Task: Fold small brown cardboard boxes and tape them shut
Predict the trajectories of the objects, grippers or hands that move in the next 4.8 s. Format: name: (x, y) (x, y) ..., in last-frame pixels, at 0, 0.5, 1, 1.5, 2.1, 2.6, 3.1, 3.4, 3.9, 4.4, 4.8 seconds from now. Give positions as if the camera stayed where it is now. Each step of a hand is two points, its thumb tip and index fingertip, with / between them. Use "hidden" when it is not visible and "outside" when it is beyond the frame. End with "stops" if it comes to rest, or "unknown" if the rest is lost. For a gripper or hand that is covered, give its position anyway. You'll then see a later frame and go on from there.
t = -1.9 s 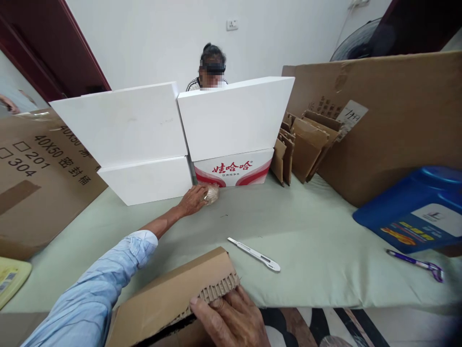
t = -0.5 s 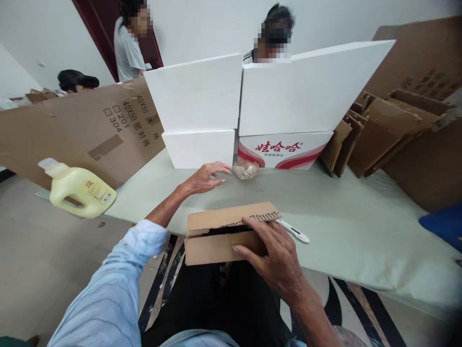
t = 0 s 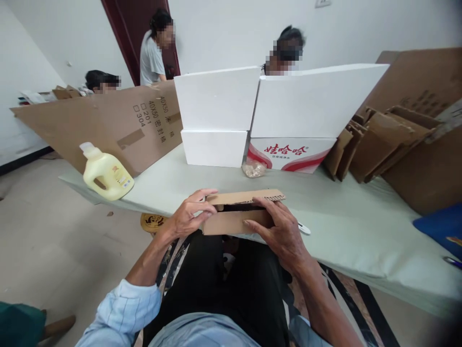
small brown cardboard box: (240, 212) (238, 222) (238, 213) (237, 214) (221, 220) (232, 212) (231, 206) (233, 205) (242, 205) stops
left hand: (211, 211)/(215, 218) (218, 234)/(226, 204) (209, 235)/(223, 204) (200, 240)/(223, 203) (201, 232)/(219, 202) (205, 237)/(218, 198) (210, 222)/(205, 190) (210, 214)/(200, 185) (214, 208)/(202, 182) (215, 199)/(196, 175) (211, 195)/(195, 169)
right hand: (248, 216)/(252, 197) (248, 234)/(253, 205) (250, 222)/(251, 212) (252, 221)/(256, 217) (248, 232)/(248, 217) (255, 226)/(259, 220) (255, 220)/(265, 226) (258, 217)/(266, 218) (273, 209)/(278, 199) (270, 208)/(286, 184) (270, 207)/(271, 205)

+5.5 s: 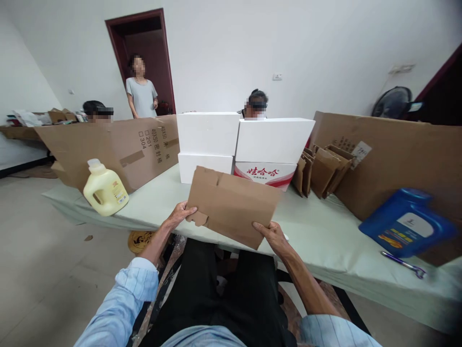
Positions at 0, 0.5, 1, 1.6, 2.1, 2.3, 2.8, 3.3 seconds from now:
small brown cardboard box: (233, 207) (234, 211) (233, 215) (220, 226) (231, 227) (243, 229) (245, 225) (243, 215)
left hand: (198, 208)/(197, 205) (197, 208)/(198, 208) (199, 208)/(198, 210) (198, 219)/(194, 219) (206, 217)/(201, 216) (214, 212)/(209, 214) (212, 205)/(209, 210) (215, 204)/(211, 208)
right hand: (254, 224)/(249, 222) (258, 225)/(253, 224) (258, 230)/(253, 227) (255, 247)/(247, 241) (266, 256)/(254, 250) (269, 254)/(258, 250) (265, 242)/(258, 247) (267, 225)/(259, 230)

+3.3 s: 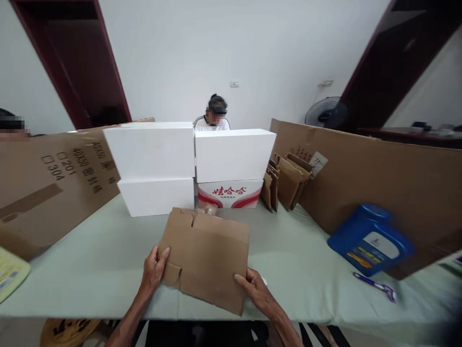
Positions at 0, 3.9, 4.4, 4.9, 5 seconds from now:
small brown cardboard box: (206, 258) (290, 178) (281, 181) stops
right hand: (235, 275)/(229, 277) (284, 196)/(290, 196) (277, 200)/(282, 199) (272, 203)/(278, 200) (273, 199)/(276, 200)

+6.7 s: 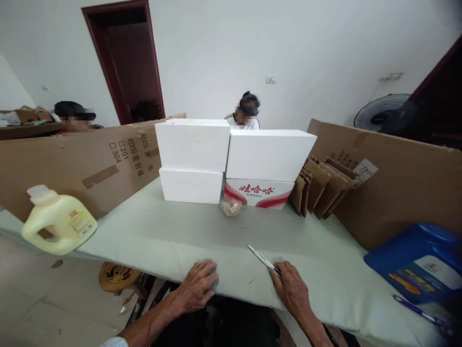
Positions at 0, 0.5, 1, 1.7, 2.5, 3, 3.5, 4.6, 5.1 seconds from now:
crumpled wad of clear tape: (231, 206) (232, 208) (232, 218) (236, 255) (238, 257) (232, 254) (227, 253) (231, 253) (231, 253)
white utility knife: (265, 261) (283, 249) stops
left hand: (211, 293)/(219, 282) (228, 205)/(223, 208) (233, 219)/(227, 219) (234, 258)/(231, 241) (236, 262)/(235, 243) (232, 264)/(230, 245) (229, 263)/(225, 248) (233, 262)/(236, 246) (235, 259)/(237, 250)
right hand: (271, 268)/(273, 270) (287, 254)/(288, 255) (266, 247)/(264, 245) (249, 257)/(243, 253) (251, 253)/(250, 260) (244, 247)/(246, 258) (239, 254)/(236, 259) (237, 252)/(236, 243) (241, 250)/(236, 251)

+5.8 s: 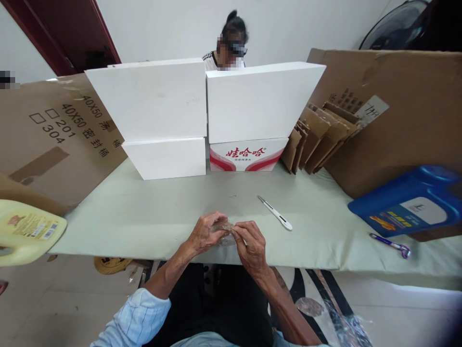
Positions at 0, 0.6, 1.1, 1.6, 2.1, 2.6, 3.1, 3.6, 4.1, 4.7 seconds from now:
left hand: (229, 232)/(229, 223) (229, 241)/(232, 231) (228, 239)/(231, 229) (228, 241)/(231, 235) (231, 244)/(230, 236) (230, 232)/(230, 232) (225, 240)/(220, 223) (222, 233)/(222, 217) (223, 230)/(223, 217) (222, 234)/(221, 215)
right hand: (234, 229)/(230, 232) (231, 231)/(243, 240) (235, 235)/(235, 238) (231, 236)/(241, 244) (229, 235)/(235, 234) (230, 231)/(235, 233) (236, 232)/(242, 237) (235, 236)/(234, 231) (234, 230)/(232, 238) (239, 233)/(242, 238)

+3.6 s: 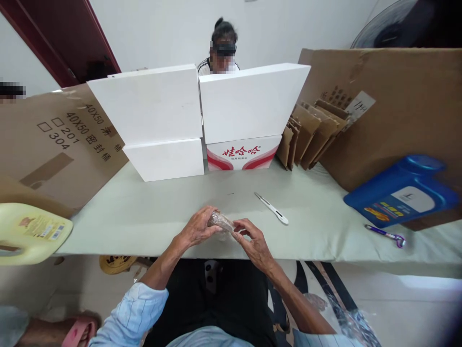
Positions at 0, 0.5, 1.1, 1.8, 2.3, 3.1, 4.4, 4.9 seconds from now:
left hand: (220, 228)/(220, 213) (221, 225)/(221, 213) (220, 230)/(219, 212) (226, 237)/(230, 218) (225, 236)/(230, 221) (226, 236)/(233, 222) (225, 219)/(230, 217) (225, 216)/(228, 216)
right hand: (232, 230)/(231, 226) (232, 225)/(230, 233) (236, 228)/(239, 232) (228, 219)/(224, 220) (231, 224)/(224, 228) (229, 223)/(229, 229) (230, 220)/(227, 219) (229, 216)/(227, 220)

